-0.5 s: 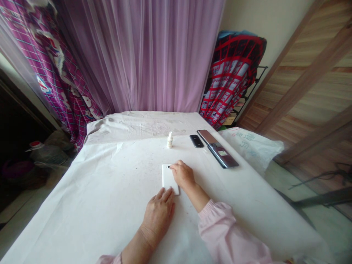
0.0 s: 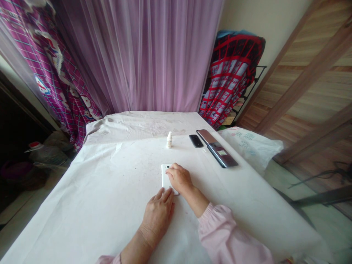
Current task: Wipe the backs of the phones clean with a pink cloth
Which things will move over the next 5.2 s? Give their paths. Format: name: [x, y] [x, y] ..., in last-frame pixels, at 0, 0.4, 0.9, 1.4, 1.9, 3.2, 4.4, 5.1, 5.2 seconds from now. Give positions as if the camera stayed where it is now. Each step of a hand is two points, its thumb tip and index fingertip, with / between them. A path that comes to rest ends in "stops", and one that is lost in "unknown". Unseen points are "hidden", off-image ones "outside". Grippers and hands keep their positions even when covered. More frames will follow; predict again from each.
right hand: [169, 172]/[165, 174] [165, 172]/[162, 173] [164, 171]/[161, 171] [163, 178]/[160, 180] [163, 174]/[160, 176] [165, 176]/[161, 177] [167, 173]/[163, 174] stops

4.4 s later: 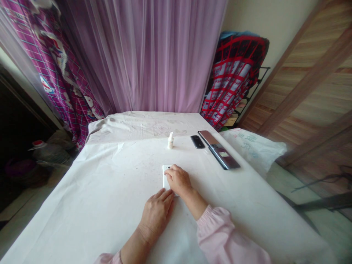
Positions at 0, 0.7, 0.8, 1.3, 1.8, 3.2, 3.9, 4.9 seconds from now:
small pink cloth: [168, 175] [170, 172] [170, 173] [174, 169] [175, 171] [177, 171] [178, 174] [179, 171]
left hand: [171, 201]/[176, 194] [170, 197]/[175, 195] [170, 197]/[175, 195] [171, 197]/[175, 194] [180, 204]/[184, 197] [180, 192]/[181, 189] [181, 193]/[180, 196] [181, 192]/[183, 193]
right hand: [168, 173]/[164, 174] [169, 171]/[165, 173] [168, 171]/[166, 172] [172, 166]/[169, 166] [173, 169]/[170, 168] [175, 169]/[171, 170] [176, 173]/[172, 175] [176, 170]/[171, 169]

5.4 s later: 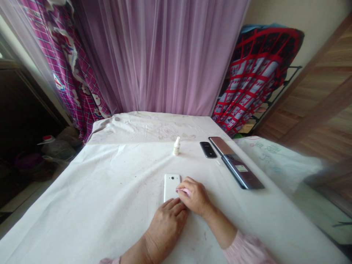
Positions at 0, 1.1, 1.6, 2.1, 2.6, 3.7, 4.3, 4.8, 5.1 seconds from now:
small pink cloth: [185, 191] [186, 189] [183, 183] [182, 187] [180, 184] [177, 187] [177, 188] [176, 184] [175, 187]
left hand: [187, 216]/[189, 215] [186, 216]/[188, 216] [186, 216]/[188, 216] [186, 216]/[188, 216] [186, 216]/[188, 216] [174, 217]/[179, 213] stops
right hand: [182, 191]/[177, 192] [180, 188]/[176, 189] [180, 181]/[175, 181] [178, 186]/[174, 189] [176, 181]/[172, 184] [172, 184]/[169, 186] [172, 185]/[169, 187] [170, 181]/[167, 181] [169, 183]/[166, 185]

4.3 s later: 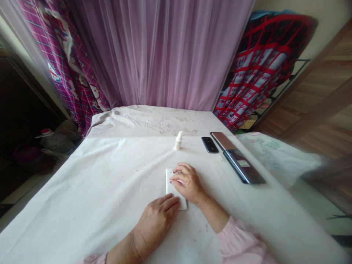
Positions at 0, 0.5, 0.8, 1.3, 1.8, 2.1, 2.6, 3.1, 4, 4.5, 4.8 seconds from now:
small pink cloth: [178, 182] [178, 178] [177, 181] [175, 183] [179, 175] [192, 172] [190, 175] [185, 178] [184, 186] [180, 177] [182, 185]
left hand: [176, 210]/[181, 205] [176, 210]/[182, 205] [176, 210]/[181, 206] [177, 210]/[181, 206] [178, 209]/[181, 206] [162, 191]/[165, 188] [165, 194]/[165, 185] [173, 203]/[170, 187] [176, 208]/[180, 202] [175, 210]/[179, 205] [174, 210]/[178, 206]
right hand: [173, 179]/[171, 181] [172, 175]/[169, 175] [171, 177]/[168, 179] [167, 181]/[166, 182] [174, 174]/[170, 174] [188, 170]/[186, 173] [189, 175]/[187, 178] [180, 179]/[177, 180] [180, 187]/[177, 188] [178, 174]/[174, 175] [178, 184]/[174, 186]

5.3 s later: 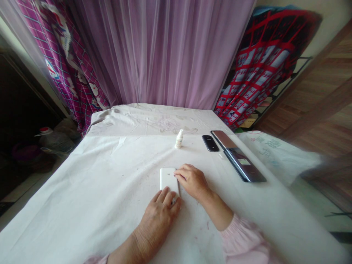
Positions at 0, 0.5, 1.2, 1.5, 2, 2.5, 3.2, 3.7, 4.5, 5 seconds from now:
small pink cloth: [180, 176] [181, 182] [177, 180] [174, 175] [172, 175] [170, 174] [176, 168] [171, 177] [167, 172] [171, 171]
left hand: [175, 208]/[179, 204] [176, 208]/[179, 205] [176, 209]/[179, 205] [176, 209]/[179, 205] [177, 211]/[179, 205] [177, 210]/[179, 205] [178, 212]/[178, 211] stops
right hand: [178, 174]/[173, 176] [177, 181]/[173, 184] [173, 181]/[170, 183] [171, 173]/[167, 176] [169, 174]/[166, 177] [167, 173]/[164, 175] [173, 167]/[169, 168] [167, 176]/[164, 178] [165, 171]/[163, 172] [169, 169]/[167, 171]

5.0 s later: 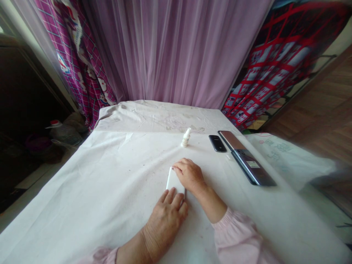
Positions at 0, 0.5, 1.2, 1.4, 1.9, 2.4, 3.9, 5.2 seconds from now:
small pink cloth: [177, 169] [184, 170] [180, 171] [178, 172] [180, 176] [178, 171] [183, 175] [184, 176]
right hand: [175, 167]/[173, 169] [183, 168]/[179, 170] [177, 169]/[174, 171] [175, 170]/[171, 171] [177, 176]/[173, 178] [177, 169]/[173, 170] [181, 175]/[177, 176] [184, 177]/[180, 177]

